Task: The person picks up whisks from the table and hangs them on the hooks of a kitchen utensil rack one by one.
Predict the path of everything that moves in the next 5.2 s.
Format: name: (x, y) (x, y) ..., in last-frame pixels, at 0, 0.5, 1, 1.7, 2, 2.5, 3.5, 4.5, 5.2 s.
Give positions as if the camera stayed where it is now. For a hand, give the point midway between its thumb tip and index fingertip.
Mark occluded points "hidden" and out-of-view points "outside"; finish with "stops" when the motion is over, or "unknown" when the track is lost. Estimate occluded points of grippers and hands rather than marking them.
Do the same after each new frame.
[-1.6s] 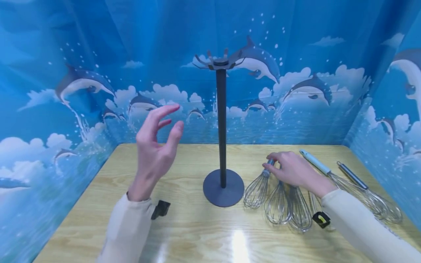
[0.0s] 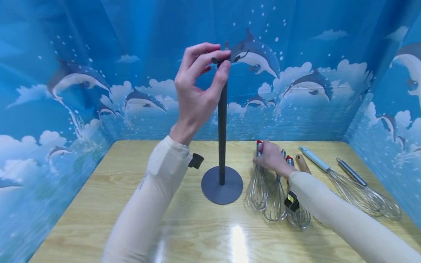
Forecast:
steel whisk with red cap: (259, 169) (258, 152) (265, 126) (264, 114) (262, 108) (257, 106) (262, 104) (233, 107) (233, 107)
right hand: (257, 157) (260, 133) (268, 105) (266, 88) (264, 81) (257, 77) (252, 78) (258, 102) (270, 160)

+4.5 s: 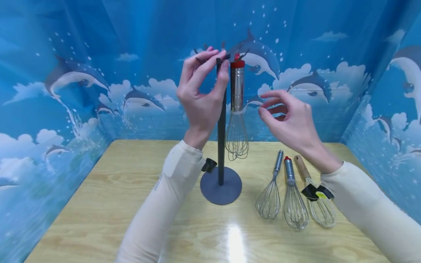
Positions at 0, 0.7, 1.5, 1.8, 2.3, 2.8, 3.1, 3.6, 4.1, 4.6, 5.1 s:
all-steel whisk with hanging loop: (274, 182) (274, 182) (270, 183) (269, 181) (269, 180) (267, 168) (266, 160) (273, 142) (275, 132) (268, 125) (262, 121)
left hand: (225, 58) (235, 62) (229, 65) (205, 68) (221, 62) (223, 61) (226, 58) (227, 57) (231, 58) stops
right hand: (259, 103) (269, 160) (269, 171) (268, 165) (266, 166) (261, 152) (265, 140) (276, 123) (278, 112) (271, 107) (263, 105)

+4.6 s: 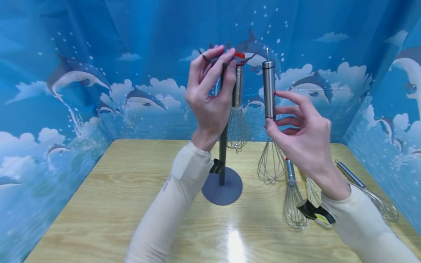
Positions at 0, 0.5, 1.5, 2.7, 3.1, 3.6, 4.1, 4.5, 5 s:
all-steel whisk with hanging loop: (270, 124) (264, 121) (243, 120) (241, 115) stops
steel whisk with red cap: (293, 189) (293, 189) (293, 189) (293, 189) (292, 189) (294, 190) (292, 189) (291, 187) (285, 178)
left hand: (233, 58) (234, 61) (227, 64) (234, 65) (238, 66) (213, 63) (227, 61) stops
right hand: (272, 107) (264, 105) (245, 110) (277, 145) (284, 169) (287, 167) (287, 167) (284, 162) (280, 152)

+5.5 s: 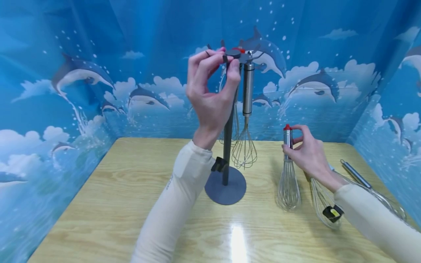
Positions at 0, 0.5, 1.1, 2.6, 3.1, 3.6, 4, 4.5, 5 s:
steel whisk with red cap: (288, 164) (287, 151) (293, 132) (282, 97) (277, 99) (255, 108) (251, 108) stops
left hand: (233, 60) (232, 60) (234, 61) (244, 64) (242, 64) (239, 64) (239, 65) (235, 66) (219, 69)
right hand: (287, 136) (293, 124) (300, 104) (276, 65) (267, 70) (255, 76) (253, 77) (256, 88) (274, 93)

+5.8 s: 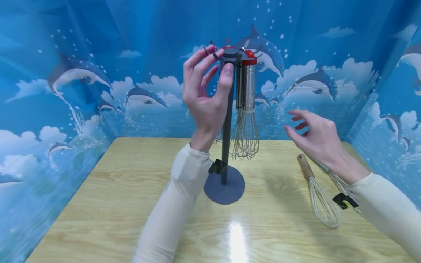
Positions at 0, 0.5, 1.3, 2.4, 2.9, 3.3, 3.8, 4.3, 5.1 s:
wooden-handled whisk: (314, 183) (314, 183) (314, 181) (312, 177) (312, 162) (310, 145) (301, 129) (292, 120) (273, 104)
left hand: (224, 61) (227, 58) (230, 57) (235, 59) (236, 60) (238, 61) (241, 60) stops
right hand: (286, 120) (292, 137) (298, 160) (302, 159) (306, 142) (311, 124) (307, 106) (301, 94) (282, 76)

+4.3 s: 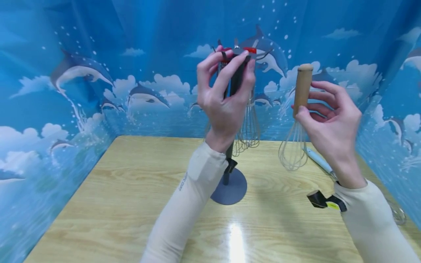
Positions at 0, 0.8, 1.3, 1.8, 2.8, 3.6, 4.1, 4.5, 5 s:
wooden-handled whisk: (298, 120) (280, 104) (276, 100) (269, 101) (264, 98) stops
left hand: (249, 60) (246, 63) (247, 62) (247, 62) (246, 61) (250, 62) (253, 62) (246, 66) (228, 61)
right hand: (305, 95) (288, 76) (280, 73) (273, 75) (279, 83) (302, 122) (309, 150) (313, 158) (314, 158)

